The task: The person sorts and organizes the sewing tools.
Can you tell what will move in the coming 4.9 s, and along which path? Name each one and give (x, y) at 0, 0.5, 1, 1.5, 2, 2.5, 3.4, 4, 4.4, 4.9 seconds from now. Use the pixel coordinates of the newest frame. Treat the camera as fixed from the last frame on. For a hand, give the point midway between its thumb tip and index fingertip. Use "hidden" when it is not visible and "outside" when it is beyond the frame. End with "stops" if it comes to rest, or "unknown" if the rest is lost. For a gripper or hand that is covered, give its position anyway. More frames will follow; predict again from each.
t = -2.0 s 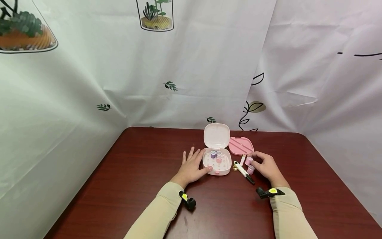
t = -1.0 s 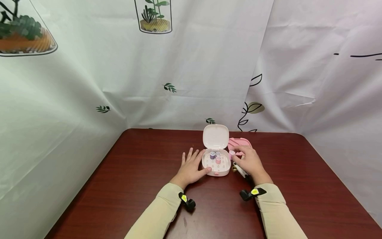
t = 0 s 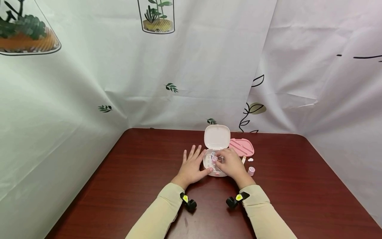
light pink thread spool: (251, 171) (251, 171) (251, 171) (251, 171) (251, 171) (250, 171) (250, 165) (234, 159) (221, 163) (216, 165)
right hand: (213, 160) (212, 161) (212, 160) (215, 156) (240, 156) (250, 167) (250, 165) (233, 159) (219, 163) (214, 164)

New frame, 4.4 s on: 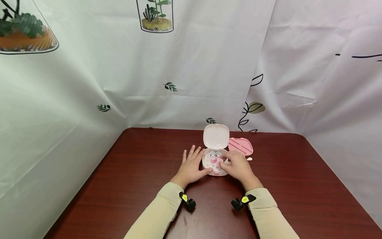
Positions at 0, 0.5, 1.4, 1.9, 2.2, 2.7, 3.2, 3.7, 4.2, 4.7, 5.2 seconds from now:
pink insert tray: (241, 146) (241, 146) (241, 146) (237, 147) (237, 146) (238, 144) (240, 149) (230, 156) (219, 158) (214, 158) (212, 159)
right hand: (218, 162) (213, 164) (215, 160) (237, 139) (238, 145) (240, 144) (242, 151) (232, 159) (221, 159) (215, 159) (213, 160)

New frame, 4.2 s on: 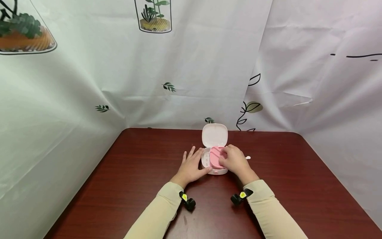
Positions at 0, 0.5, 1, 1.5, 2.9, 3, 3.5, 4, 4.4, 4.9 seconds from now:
white and black thread snips: hidden hidden hidden hidden (238, 168) (238, 166) (234, 158) (222, 157) (218, 158) (215, 157)
right hand: (220, 158) (214, 158) (212, 159) (212, 160) (242, 177) (242, 176) (236, 164) (225, 162) (219, 164) (216, 162)

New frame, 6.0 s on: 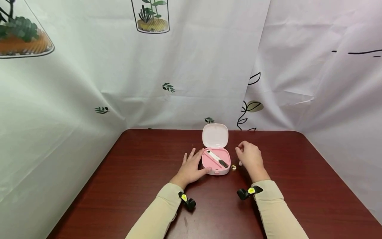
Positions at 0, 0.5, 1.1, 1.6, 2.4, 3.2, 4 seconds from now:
small pale pink stick tool: (240, 163) (241, 158) (239, 155) (228, 150) (219, 153) (216, 152) (219, 154)
right hand: (237, 149) (239, 161) (239, 159) (228, 153) (218, 158) (216, 156) (232, 169)

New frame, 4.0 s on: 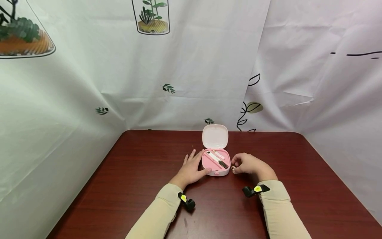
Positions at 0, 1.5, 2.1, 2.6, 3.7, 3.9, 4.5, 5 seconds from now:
gold thimble: (233, 168) (224, 152) (222, 152) stops
right hand: (232, 170) (221, 155) (219, 154) (218, 153) (247, 158) (248, 159) (249, 159) (245, 153)

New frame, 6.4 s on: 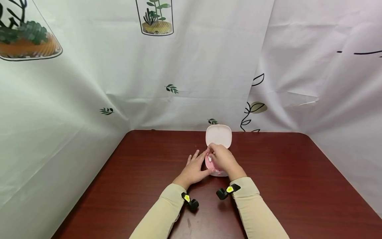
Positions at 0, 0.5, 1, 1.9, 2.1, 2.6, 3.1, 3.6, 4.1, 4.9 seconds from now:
small white button: (238, 170) (238, 170) (238, 170) (238, 170) (238, 170) (237, 170) (238, 168) (232, 155) (215, 158) hidden
right hand: (207, 155) (205, 156) (205, 157) (236, 160) (240, 170) (238, 173) (238, 169) (230, 157) (213, 159) (209, 160)

